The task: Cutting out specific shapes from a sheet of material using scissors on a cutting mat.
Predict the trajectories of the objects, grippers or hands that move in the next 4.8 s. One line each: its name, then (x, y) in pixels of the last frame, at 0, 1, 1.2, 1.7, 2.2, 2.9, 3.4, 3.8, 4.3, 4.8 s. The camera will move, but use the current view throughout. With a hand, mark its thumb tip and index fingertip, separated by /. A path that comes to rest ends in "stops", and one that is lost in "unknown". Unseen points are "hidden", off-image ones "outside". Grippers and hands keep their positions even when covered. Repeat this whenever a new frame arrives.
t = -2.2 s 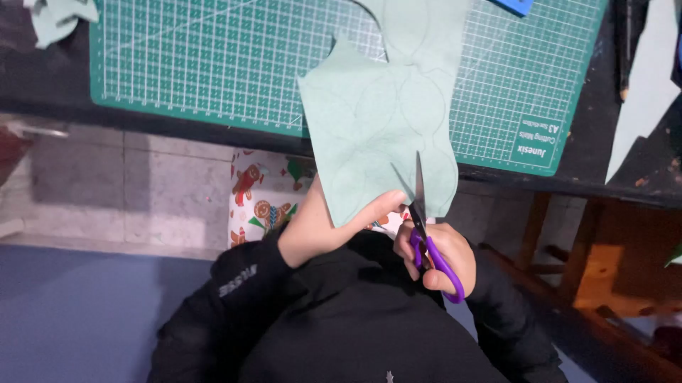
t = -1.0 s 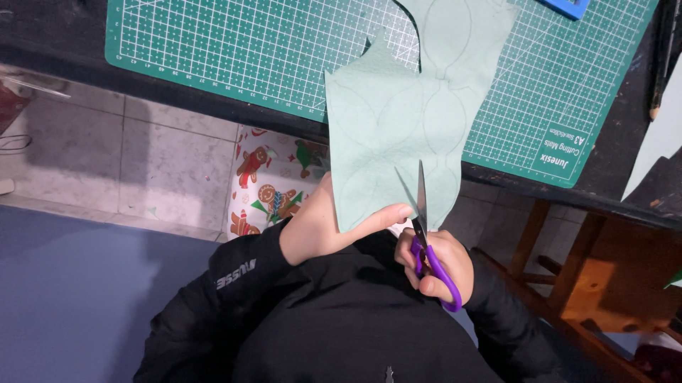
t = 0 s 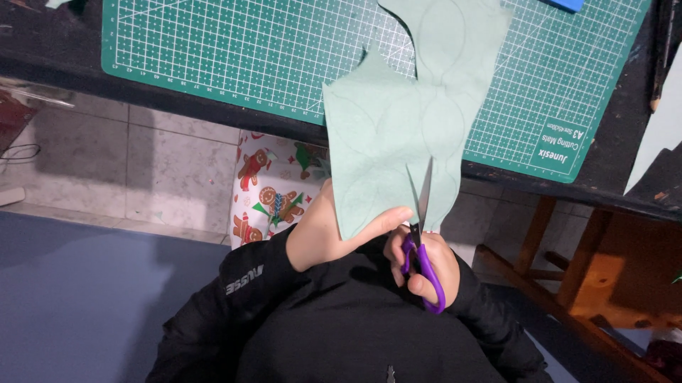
purple-handled scissors: (417, 240) (423, 235) (423, 235) (425, 236) (426, 234) (432, 235) (433, 232) (450, 225) (469, 208) (469, 206)
large mint green felt sheet with traced outlines: (418, 112) (422, 116) (421, 116) (421, 116) (419, 122) (419, 124) (417, 121) (427, 106) (446, 82) (448, 79)
left hand: (404, 216)/(408, 191) (398, 223)/(402, 186) (397, 226)/(403, 191) (345, 238)/(361, 208) (383, 217)/(383, 207) (380, 217)/(376, 205) (374, 207)/(375, 203) (346, 185)/(354, 201) (298, 156)/(330, 160) (378, 151)/(373, 152)
right hand: (417, 288)/(405, 266) (432, 284)/(414, 267) (430, 282)/(425, 269) (429, 284)/(434, 268) (438, 284)/(431, 262) (435, 283)/(450, 262) (436, 278)/(449, 259) (450, 258)/(458, 252) (487, 252)/(472, 244) (490, 250)/(475, 243)

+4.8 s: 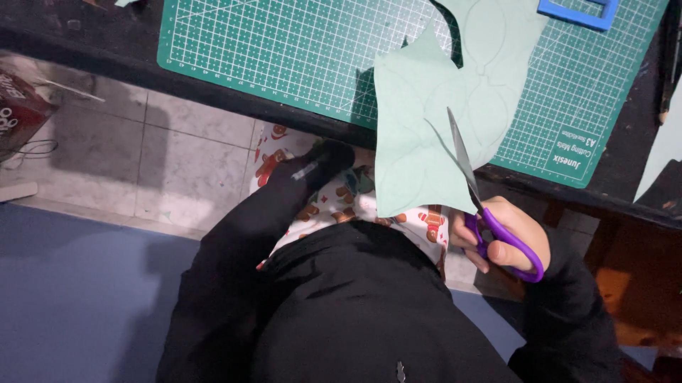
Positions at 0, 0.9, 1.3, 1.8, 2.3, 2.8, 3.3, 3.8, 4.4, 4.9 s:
purple-handled scissors: (480, 210) (482, 210) (480, 210) (456, 216) (440, 223) (444, 227) (446, 227) (451, 226) stops
large mint green felt sheet with traced outlines: (461, 88) (459, 88) (458, 88) (450, 95) (451, 109) (450, 115) (453, 122) (453, 124) (454, 127) (457, 130)
left hand: (386, 159)/(381, 160) (358, 157)/(358, 155) (335, 157)/(338, 154) (351, 211)/(370, 165) (393, 195)/(398, 189) (398, 193)/(402, 189) (402, 202)/(393, 196) (400, 204)/(393, 199) (400, 202)/(393, 202) (404, 207)/(396, 204)
right hand: (500, 251)/(483, 247) (503, 251)/(480, 245) (502, 250)/(481, 245) (454, 261)/(459, 241) (430, 267)/(440, 246) (447, 276)/(447, 256) (453, 276)/(462, 254) (458, 276)/(472, 254) (466, 275)/(468, 250) (474, 273)/(462, 248)

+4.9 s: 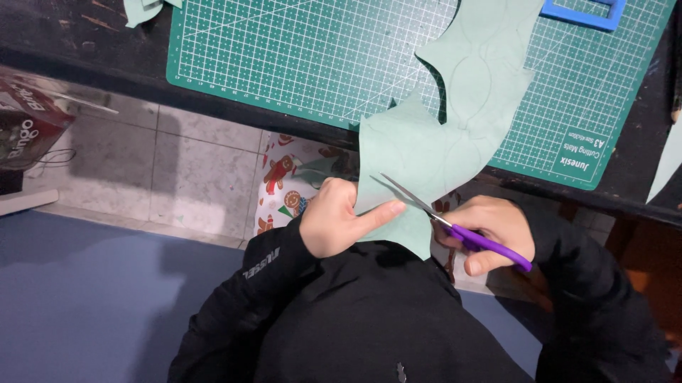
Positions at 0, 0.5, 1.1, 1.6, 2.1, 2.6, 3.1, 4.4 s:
purple-handled scissors: (447, 223) (448, 222) (443, 223) (436, 224) (433, 227) (427, 220) (430, 206) (439, 208)
large mint green felt sheet with traced outlines: (450, 133) (451, 132) (451, 133) (452, 135) (450, 134) (452, 130) (444, 120) (435, 123)
left hand: (399, 211)/(392, 207) (393, 204)/(384, 204) (395, 205)/(384, 212) (395, 210)/(385, 215) (405, 213)/(403, 213) (404, 194)/(402, 190) (406, 195)/(408, 195) (421, 200)/(419, 187)
right hand: (471, 275)/(461, 250) (462, 272)/(469, 247) (454, 270)/(462, 246) (445, 260)/(428, 246) (427, 266)/(420, 247) (413, 253)/(403, 241) (399, 243)/(403, 205) (395, 253)/(397, 249)

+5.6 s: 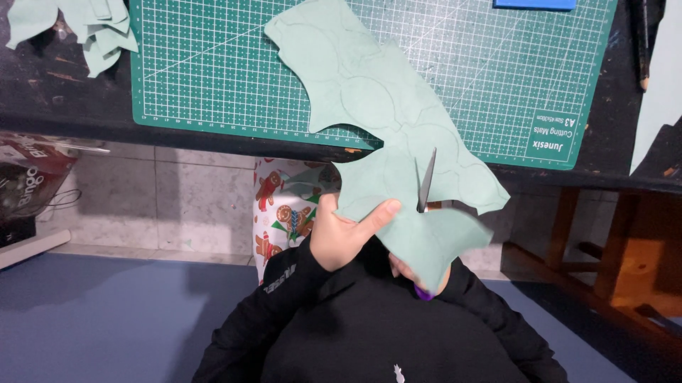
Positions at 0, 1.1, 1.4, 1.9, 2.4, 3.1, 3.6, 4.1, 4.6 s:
purple-handled scissors: (422, 210) (419, 216) (418, 219) (417, 224) (418, 226) (420, 228) (420, 227) (420, 228) (411, 229)
left hand: (393, 210)/(392, 193) (387, 203)/(386, 190) (386, 209)/(383, 194) (383, 212)/(383, 202) (378, 213)/(380, 202) (378, 220)/(379, 206) (377, 227)/(379, 209) stops
right hand: (396, 256)/(391, 248) (400, 257)/(395, 241) (397, 254)/(394, 240) (400, 268)/(392, 249) (408, 271)/(403, 259) (406, 265)/(412, 258) (408, 271)/(424, 261) (407, 268)/(422, 260) (393, 257)/(406, 259)

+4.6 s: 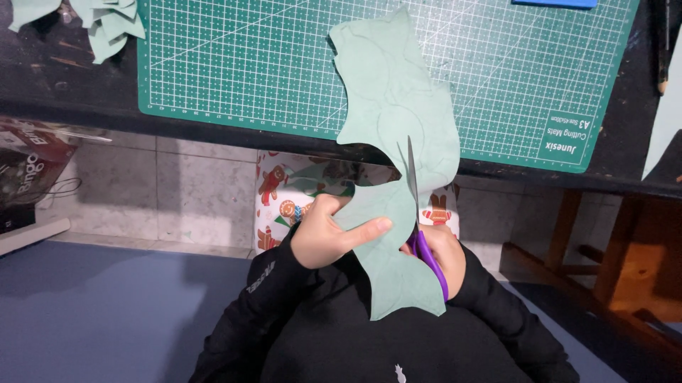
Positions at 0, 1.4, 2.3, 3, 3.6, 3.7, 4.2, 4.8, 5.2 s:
purple-handled scissors: (417, 228) (481, 132) (578, 111) (445, 234) (433, 218) (433, 218) (432, 217) (438, 223) (438, 220)
large mint green felt sheet with traced outlines: (402, 130) (429, 24) stops
smaller mint green felt piece: hidden (359, 139) (441, 92) (412, 85) (432, 92) (433, 93) (436, 96) (459, 103) (456, 79)
left hand: (384, 227)/(385, 209) (388, 109)/(357, 106) (437, 200)/(442, 141) (408, 150)/(407, 139) (417, 176)/(396, 181) (419, 178)/(395, 185) (421, 180)/(405, 182) (439, 199)/(412, 189) (434, 175)/(418, 120)
right hand: (397, 255)/(411, 258) (474, 175)/(490, 175) (492, 134)/(500, 132) (440, 311)/(429, 266) (410, 290)/(413, 234) (410, 292)/(413, 235) (403, 280)/(411, 232) (411, 286)/(408, 236) (413, 286)/(410, 237)

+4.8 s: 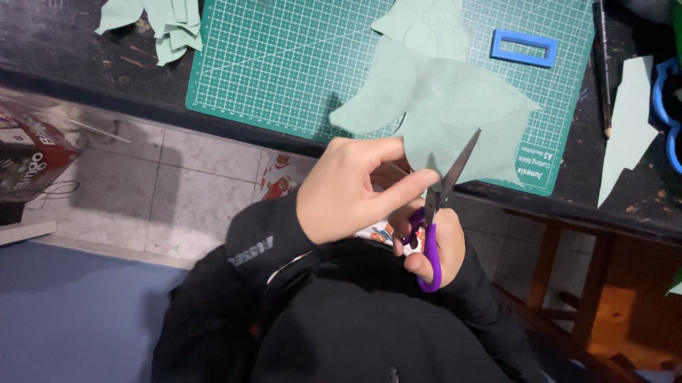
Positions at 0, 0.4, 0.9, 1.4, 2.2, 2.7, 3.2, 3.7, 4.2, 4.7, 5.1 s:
purple-handled scissors: (429, 217) (429, 214) (431, 210) (431, 209) (438, 210) (442, 207) (442, 208) stops
smaller mint green felt piece: (445, 112) (443, 96) (442, 111) (437, 100) (439, 107) (443, 123) (437, 122) (434, 130) (437, 136) (435, 138) (435, 141)
left hand: (432, 183)/(409, 181) (427, 166)/(415, 128) (423, 172)/(410, 174) (426, 169)/(407, 169) (423, 175)/(412, 179) (426, 170)/(418, 98) (421, 172)/(416, 117) (421, 167)/(418, 95) (423, 171)/(421, 107) (420, 178)/(424, 95) (419, 183)/(429, 102)
right hand: (408, 263)/(404, 235) (410, 262)/(405, 235) (414, 262)/(405, 226) (411, 254)/(409, 235) (422, 259)/(422, 240) (429, 266)/(416, 232) (427, 258)/(432, 243) (444, 267)/(425, 239) (441, 266)/(447, 243) (444, 269)/(445, 241) (440, 267)/(453, 242)

